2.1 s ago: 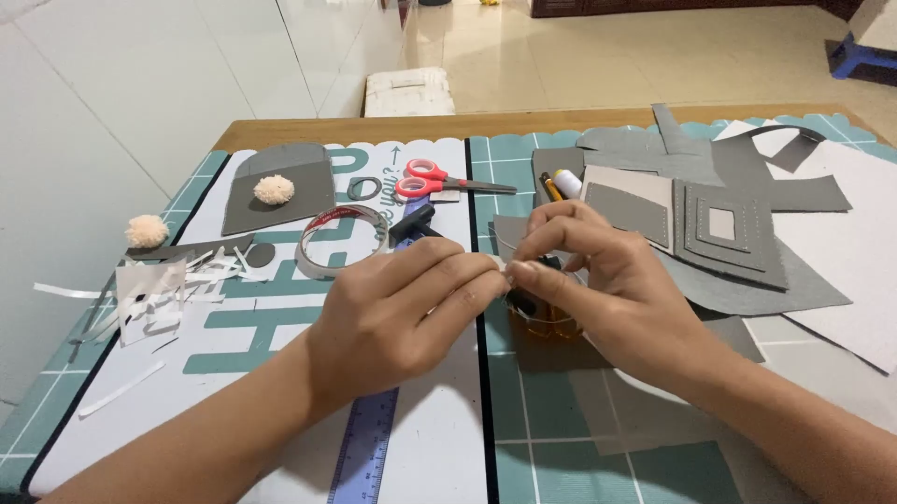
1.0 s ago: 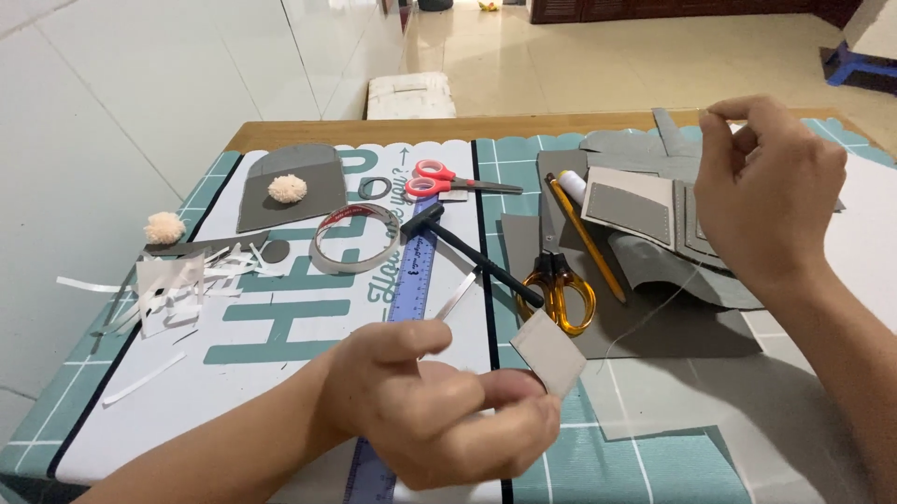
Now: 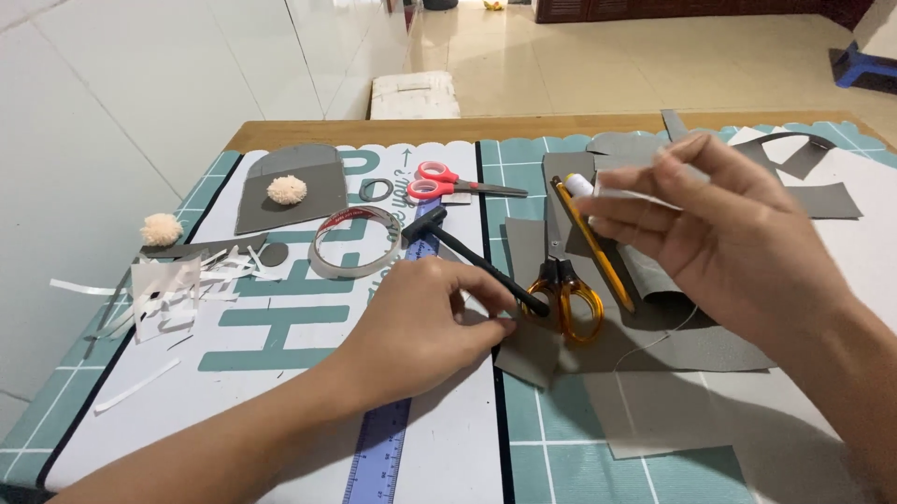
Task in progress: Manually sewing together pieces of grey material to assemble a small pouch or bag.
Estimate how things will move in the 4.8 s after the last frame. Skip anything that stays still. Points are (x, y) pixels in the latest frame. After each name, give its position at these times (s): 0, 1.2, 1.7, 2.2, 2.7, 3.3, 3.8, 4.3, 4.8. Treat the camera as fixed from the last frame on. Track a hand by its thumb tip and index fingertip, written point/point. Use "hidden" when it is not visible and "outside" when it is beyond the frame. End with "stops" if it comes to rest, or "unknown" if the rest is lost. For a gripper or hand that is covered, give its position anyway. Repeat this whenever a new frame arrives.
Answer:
needle with white thread: (664, 336) (669, 336) (688, 328) (690, 327) (695, 275) (684, 269) (687, 269) (668, 290) (565, 254)
left hand: (506, 324)/(517, 318) (595, 347)/(590, 345) (632, 335)/(623, 343) (623, 316)/(611, 337) (606, 346)/(603, 338) (587, 358)/(582, 351) (592, 355)/(584, 360) (579, 297)/(578, 301) (553, 255)/(554, 258)
right hand: (663, 170)/(662, 176) (654, 163)/(664, 177) (644, 166)/(655, 180) (650, 160)/(661, 172) (748, 140)/(748, 138) (788, 151)/(800, 164) (782, 162)/(799, 169) (707, 133)/(759, 78) (572, 261)/(565, 270)

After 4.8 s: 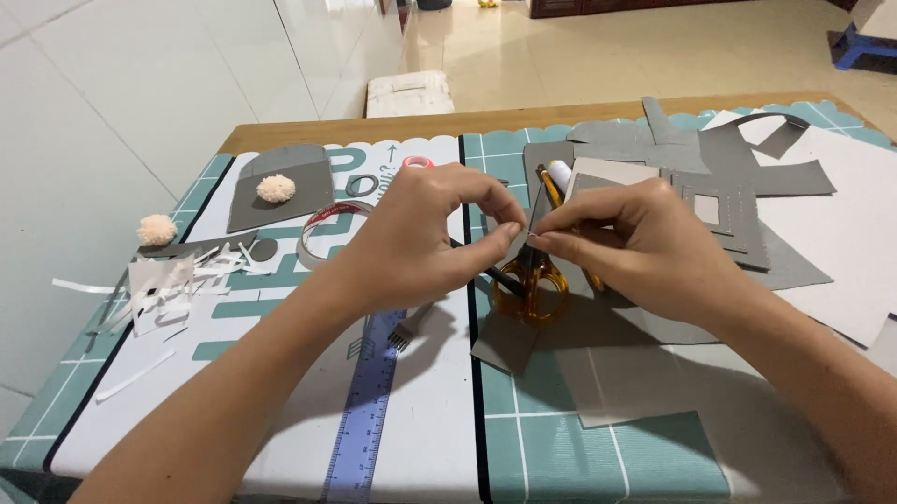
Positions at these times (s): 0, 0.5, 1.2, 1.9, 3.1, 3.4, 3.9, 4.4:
needle with white thread: (530, 234) (529, 227) (535, 215) (535, 215) (537, 216) (536, 218) (537, 201) (560, 130)
left hand: (515, 234)/(517, 237) (521, 230)/(522, 231) (521, 219)/(521, 215) (523, 211)/(523, 213) (538, 213)/(538, 225) (532, 212)/(527, 223) (511, 187)/(510, 203) (449, 125)/(450, 146)
right hand: (538, 241)/(533, 251) (540, 228)/(529, 237) (544, 212)/(537, 233) (547, 217)/(531, 234) (547, 218)/(530, 240) (547, 221)/(533, 242) (554, 199)/(551, 224) (639, 127)/(638, 147)

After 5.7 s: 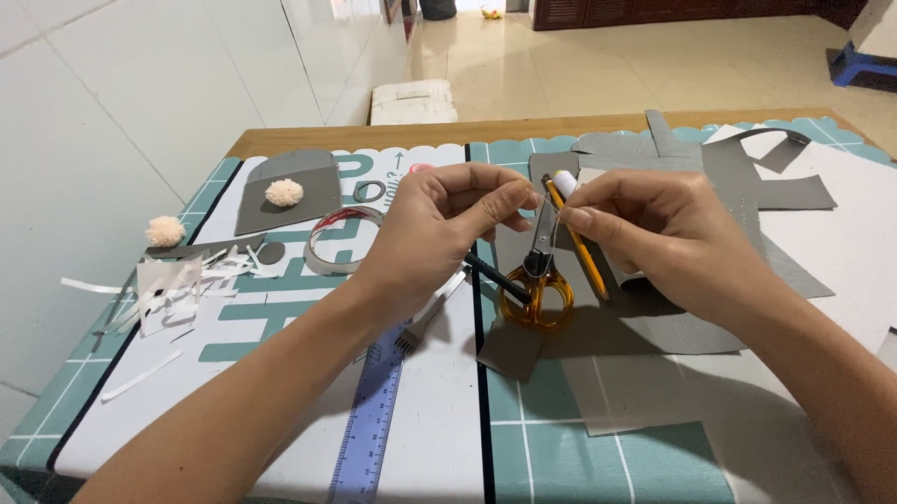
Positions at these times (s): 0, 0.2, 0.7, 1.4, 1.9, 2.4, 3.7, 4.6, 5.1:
needle with white thread: (554, 213) (554, 210) (557, 208) (550, 213) (549, 207) (514, 139) (539, 238) (545, 233) (551, 211)
left hand: (526, 193)/(538, 198) (524, 192)/(533, 192) (518, 188)/(530, 186) (528, 194)/(531, 200) (493, 170)/(504, 184) (386, 93)/(393, 101) (541, 219)/(547, 221) (541, 227)/(551, 207) (520, 181)/(514, 188)
right hand: (569, 215)/(559, 231) (570, 213)/(560, 231) (576, 206)/(565, 226) (564, 215)/(554, 231) (564, 214)/(557, 238) (620, 164)/(615, 184) (546, 244)/(519, 231) (560, 235)/(535, 243) (573, 218)/(545, 253)

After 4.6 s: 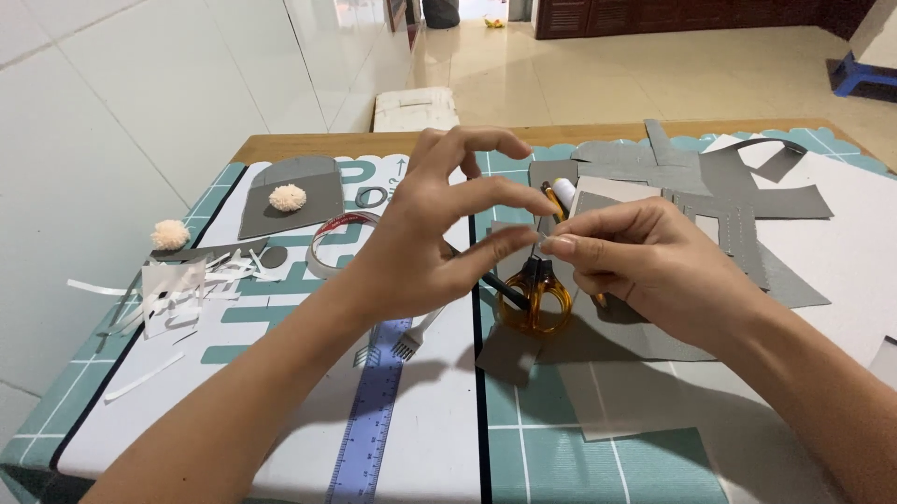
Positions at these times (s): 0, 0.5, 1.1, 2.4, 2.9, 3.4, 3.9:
needle with white thread: (541, 239) (546, 218) (534, 244) (552, 228) stops
left hand: (536, 234)/(546, 215) (516, 189)/(510, 195) (536, 225)/(531, 229) (529, 225)/(565, 211) (540, 228)/(545, 224) (534, 225)/(532, 233) (540, 236)/(534, 240)
right hand: (555, 242)/(531, 250) (568, 225)/(541, 259) (538, 257)/(514, 254) (560, 230)/(538, 237) (561, 227)/(544, 234) (564, 226)/(546, 247) (566, 223)/(547, 245)

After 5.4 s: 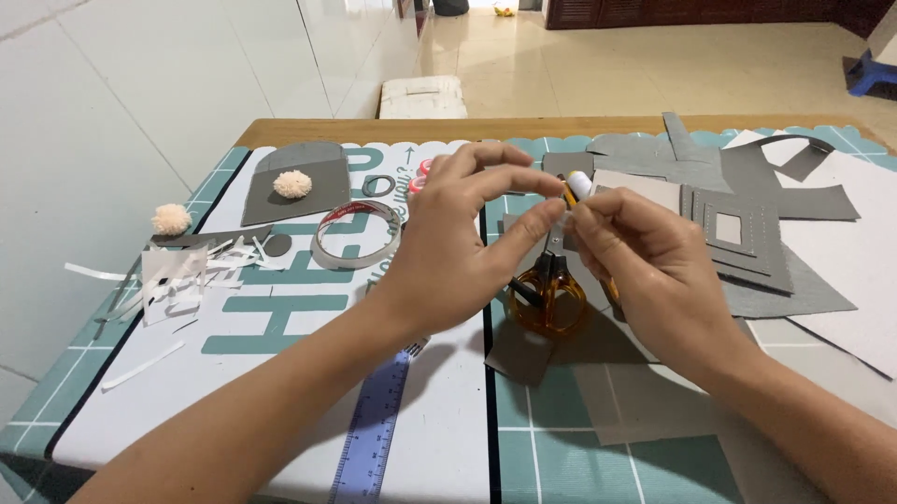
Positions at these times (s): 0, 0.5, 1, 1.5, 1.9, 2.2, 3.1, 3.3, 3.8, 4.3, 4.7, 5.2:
needle with white thread: (570, 209) (552, 215) (551, 219) (567, 214) (582, 278) (587, 297) (588, 304) (604, 302) (558, 229) (549, 225) (570, 217) (559, 230)
left hand: (557, 209)/(560, 193) (540, 190)/(543, 197) (548, 192)/(548, 193) (575, 249)/(589, 237) (579, 257)/(581, 268) (574, 275)/(582, 283) (545, 291)/(564, 304) (540, 280)/(566, 299) (556, 221)/(557, 227) (529, 205)/(527, 219) (562, 205)/(547, 226) (551, 215)/(555, 222)
right hand: (581, 217)/(564, 240) (573, 227)/(548, 230) (558, 239)/(537, 243) (578, 227)/(554, 215) (582, 221)/(561, 212) (595, 208)/(577, 196) (597, 209)/(587, 190) (595, 206)/(573, 204) (560, 238)/(540, 235) (557, 242)/(542, 238) (599, 222)/(567, 195) (562, 244)/(544, 244)

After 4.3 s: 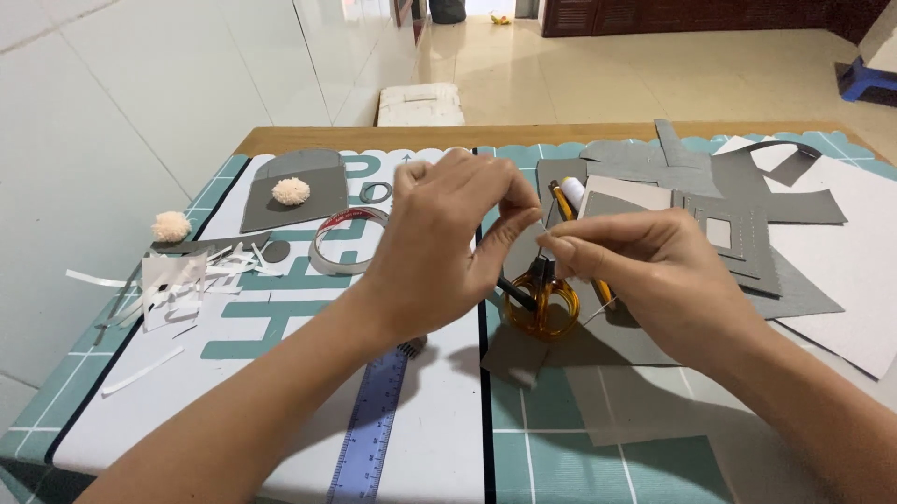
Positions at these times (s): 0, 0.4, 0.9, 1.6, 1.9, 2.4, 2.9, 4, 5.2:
needle with white thread: (542, 231) (562, 222) (551, 236) (558, 227) (555, 219) (547, 229) (567, 224) (557, 222) (553, 232)
left hand: (522, 212)/(520, 225) (554, 211)/(539, 232) (543, 221)/(547, 227) (553, 229)/(553, 235) (549, 227)/(550, 223) (532, 237)/(537, 231) (548, 226)/(567, 224) (540, 231)/(550, 220) (535, 234)/(535, 244)
right hand: (551, 247)/(536, 243) (591, 228)/(559, 201) (555, 249)/(538, 249) (564, 225)/(546, 238) (565, 222)/(543, 227) (556, 239)/(543, 236) (560, 231)/(542, 236) (566, 232)/(549, 232) (567, 230)/(552, 249)

